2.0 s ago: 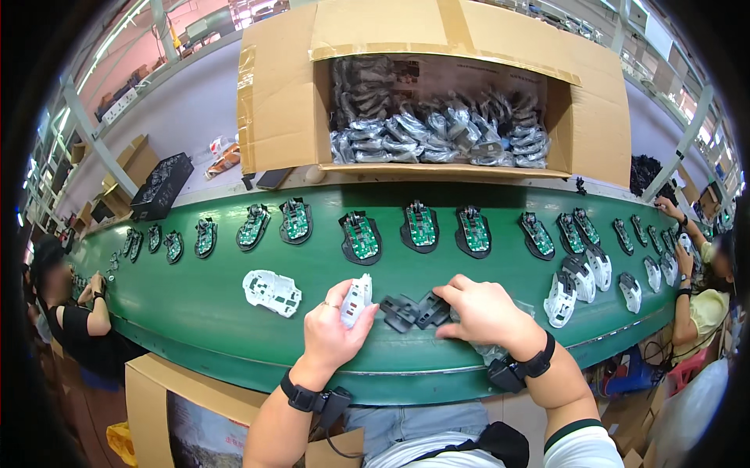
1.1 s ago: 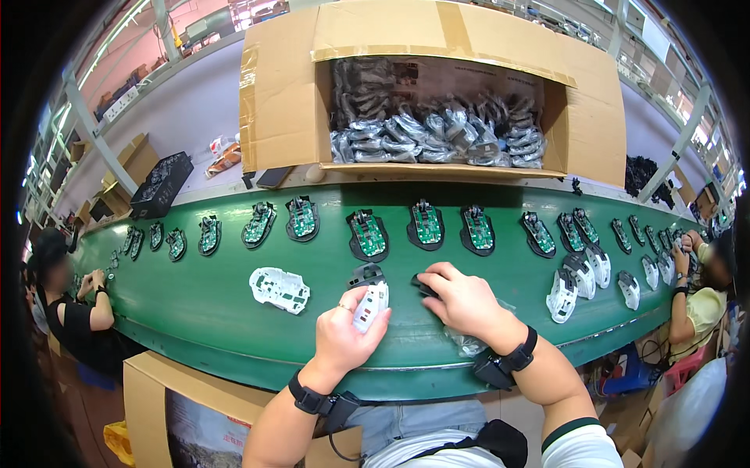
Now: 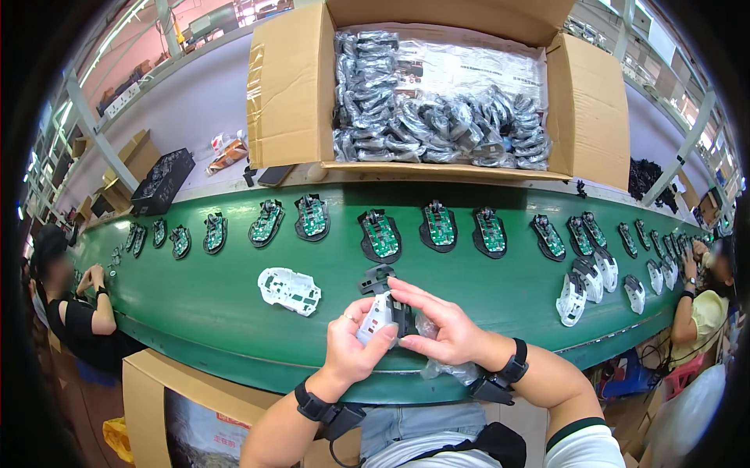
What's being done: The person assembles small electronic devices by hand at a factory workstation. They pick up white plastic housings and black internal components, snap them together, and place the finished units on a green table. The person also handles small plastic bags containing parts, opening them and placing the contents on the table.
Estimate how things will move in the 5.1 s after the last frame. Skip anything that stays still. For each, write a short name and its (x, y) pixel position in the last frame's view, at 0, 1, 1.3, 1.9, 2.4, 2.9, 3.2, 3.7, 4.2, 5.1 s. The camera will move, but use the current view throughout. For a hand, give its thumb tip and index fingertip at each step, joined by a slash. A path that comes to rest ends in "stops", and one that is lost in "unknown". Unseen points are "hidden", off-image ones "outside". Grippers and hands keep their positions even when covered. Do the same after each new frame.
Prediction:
white mouse housing: (376, 318) (370, 336) (456, 308) (474, 298) stops
black plastic button piece: (401, 317) (381, 333) (451, 282) (469, 275) stops
white mouse housing: (289, 290) (289, 290) (285, 290) (333, 301) (344, 312) (353, 325) (347, 311) (343, 320) (543, 296) hidden
black plastic button piece: (376, 280) (376, 280) (376, 280) (392, 300) (368, 305) (370, 317) (358, 313) (351, 306) hidden hidden
crumpled empty plastic bags: (448, 365) (434, 368) (495, 312) (437, 355) (417, 362) (419, 365) (410, 362) (415, 352) (552, 332) (457, 339)
left hand: (394, 328)/(385, 303) (369, 323)/(365, 323) (329, 291)/(309, 262) (350, 301)/(336, 283) (363, 315)/(352, 292) (376, 326)/(363, 308) (351, 308)/(349, 302) (354, 312)/(349, 300) (383, 338)/(376, 317) (371, 417)/(361, 392)
right hand: (402, 344)/(393, 297) (390, 341)/(384, 327) (465, 265)/(472, 261) (391, 321)/(398, 296) (371, 333)/(376, 285) (371, 343)/(371, 306) (360, 328)/(360, 302) (372, 303)/(365, 303) (530, 243)/(532, 239) (448, 326)/(443, 321)

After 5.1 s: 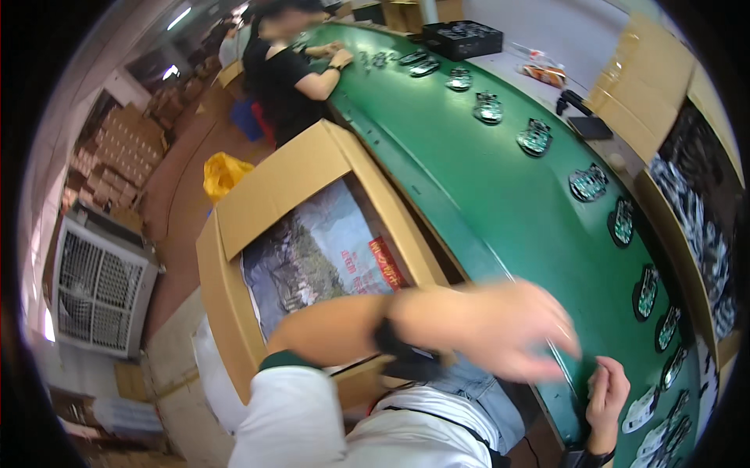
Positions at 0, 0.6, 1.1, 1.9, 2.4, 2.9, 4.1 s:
newspaper sheet: (319, 257) (278, 244) hidden hidden hidden hidden hidden
left hand: (551, 380)/(558, 355) (228, 249)/(223, 246) (335, 366)/(337, 360) (385, 314)/(394, 307) (425, 331)/(434, 325) (455, 367)/(465, 362) (709, 298)/(734, 279)
right hand: (602, 370)/(602, 362) (595, 364)/(594, 359) (614, 349)/(613, 342) (613, 352)/(618, 348) (606, 348)/(609, 343) (603, 340)/(606, 336) (540, 311)/(537, 325)

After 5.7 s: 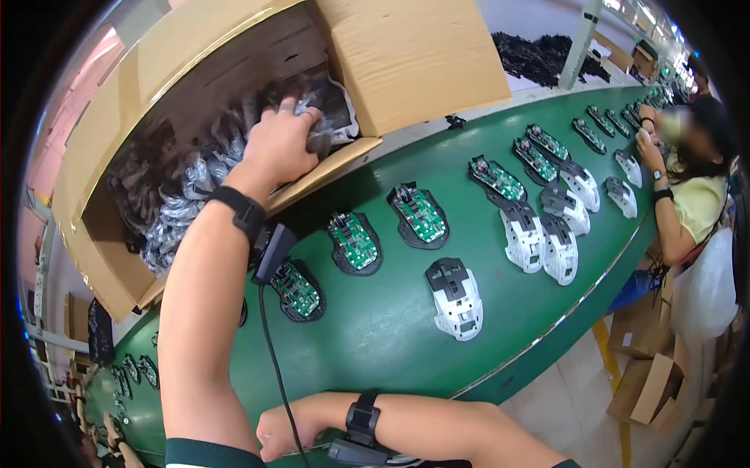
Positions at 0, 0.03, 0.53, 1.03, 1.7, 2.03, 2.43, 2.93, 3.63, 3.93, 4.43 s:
crumpled empty plastic bags: hidden hidden (300, 431) (295, 416) (286, 403) (279, 396) (279, 397) (279, 372) hidden hidden hidden
clear bag of black parts: hidden hidden (164, 310) (149, 382) (158, 390) (249, 405) (255, 395) (258, 380) (238, 348) (271, 356) (266, 368)
clear bag of black parts: hidden hidden (178, 387) (175, 426) (185, 430) (185, 430) (185, 430) (185, 430) (196, 439) (175, 452) (179, 462)
left hand: (308, 154)/(319, 113) (306, 155)/(316, 114) (211, 365)/(194, 340) (177, 385)/(158, 371) (157, 403)/(148, 399) (255, 410)/(225, 396) (252, 409)/(250, 397) (250, 401)/(257, 389) (221, 391)/(216, 388) (200, 402)/(198, 400) (185, 395)/(179, 385)
right hand: (271, 458)/(287, 453) (269, 458)/(285, 452) (261, 444)/(279, 448) (273, 419)/(280, 419) (275, 406)/(268, 403) (265, 407)/(257, 392) (258, 378)/(243, 366) (256, 372)/(259, 362) (260, 361)/(258, 354) (261, 334)/(258, 328) (243, 339)/(241, 331)

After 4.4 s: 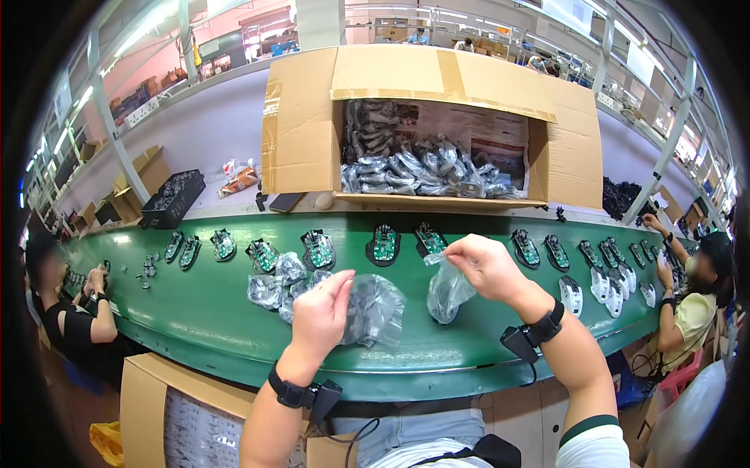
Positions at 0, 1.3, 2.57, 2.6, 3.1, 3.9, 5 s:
crumpled empty plastic bags: hidden (487, 315) (444, 345) (442, 346) (459, 302) (437, 324) (470, 341)
clear bag of black parts: (373, 310) (439, 284) hidden hidden hidden hidden hidden
clear bag of black parts: hidden (344, 305) (396, 316) (398, 316) (418, 282) (417, 265) hidden
clear bag of black parts: (325, 280) (325, 280) (325, 280) (325, 280) (351, 282) (372, 295) hidden
clear bag of black parts: hidden hidden hidden hidden hidden (333, 279) (372, 297)
left hand: (350, 280)/(351, 268) (392, 311)/(380, 291) (373, 307)/(375, 288) (377, 309)/(378, 289) (362, 301)/(357, 282) (357, 283)/(367, 284) (353, 287)/(357, 279)
right hand: (450, 260)/(450, 255) (445, 264)/(455, 265) (420, 312)/(408, 300) (417, 315)/(407, 301) (441, 271)/(432, 263) (425, 292)/(427, 284) (436, 323)/(430, 313)

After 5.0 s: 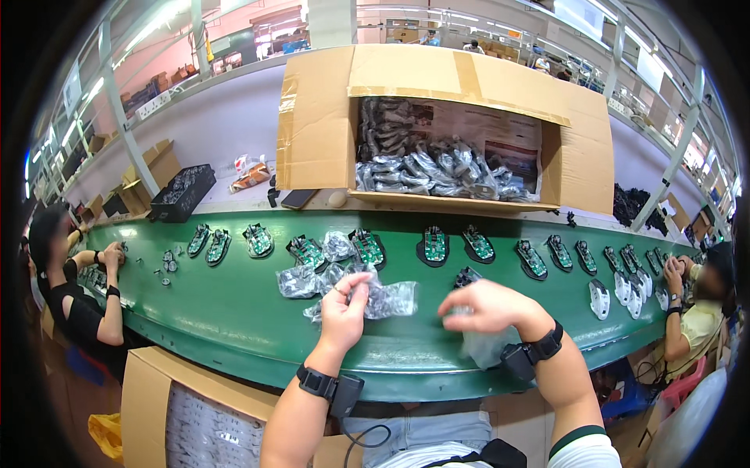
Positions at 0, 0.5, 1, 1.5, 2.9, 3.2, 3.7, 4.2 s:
crumpled empty plastic bags: (485, 344) (456, 324) (457, 306) (475, 356) (564, 320) (522, 303) (461, 299) (466, 320)
clear bag of black parts: (387, 298) (402, 307) (422, 286) hidden hidden hidden hidden hidden
clear bag of black parts: hidden hidden hidden (367, 286) (370, 274) (377, 288) (350, 280) (409, 321)
pile of black plastic pieces: (468, 281) (468, 281) (468, 281) (468, 281) (491, 296) (442, 304) (401, 291) (401, 291)
left hand: (367, 287)/(371, 279) (381, 293)/(381, 282) (390, 274)/(393, 267) (367, 314)/(367, 285) (435, 322)/(427, 255) (436, 338)/(432, 278) (351, 294)/(338, 267) (390, 323)/(394, 300)
right hand: (451, 325)/(445, 316) (424, 288)/(421, 281) (444, 267)/(455, 267) (471, 336)/(464, 318) (501, 334)/(519, 267) (450, 332)/(450, 279) (454, 267)/(449, 260) (444, 322)/(441, 315)

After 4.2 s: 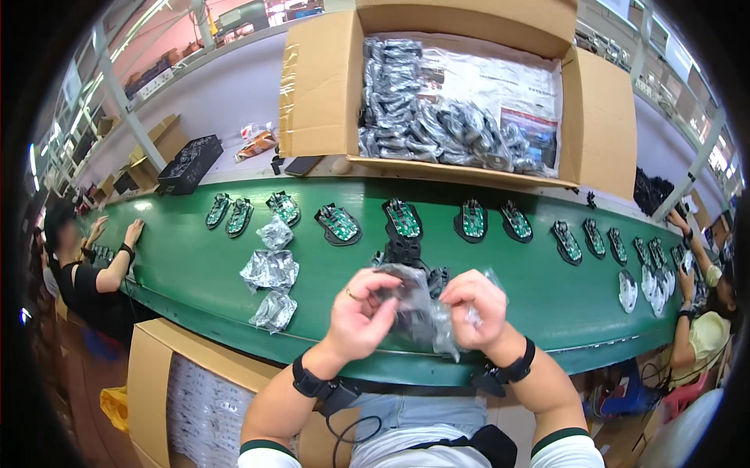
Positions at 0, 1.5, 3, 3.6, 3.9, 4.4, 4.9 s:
crumpled empty plastic bags: (475, 307) (446, 302) (579, 315) (498, 348) (479, 312) (466, 326) (490, 300)
clear bag of black parts: (412, 304) (392, 309) hidden hidden hidden hidden hidden
clear bag of black parts: hidden (287, 250) (390, 286) (347, 288) stops
clear plastic bag: hidden hidden (562, 298) (476, 296) (433, 257) (445, 243) (421, 255)
left hand: (392, 304)/(396, 280) (308, 239)/(301, 236) (374, 291)/(372, 291) (464, 286)/(475, 287) (396, 250)/(399, 254) (403, 263)/(406, 265) (403, 290)/(405, 293)
right hand: (450, 306)/(448, 299) (441, 301)/(462, 301) (586, 263)/(581, 267) (486, 279)/(482, 286) (483, 237)/(471, 243) (462, 258)/(454, 252) (441, 256)/(459, 246)

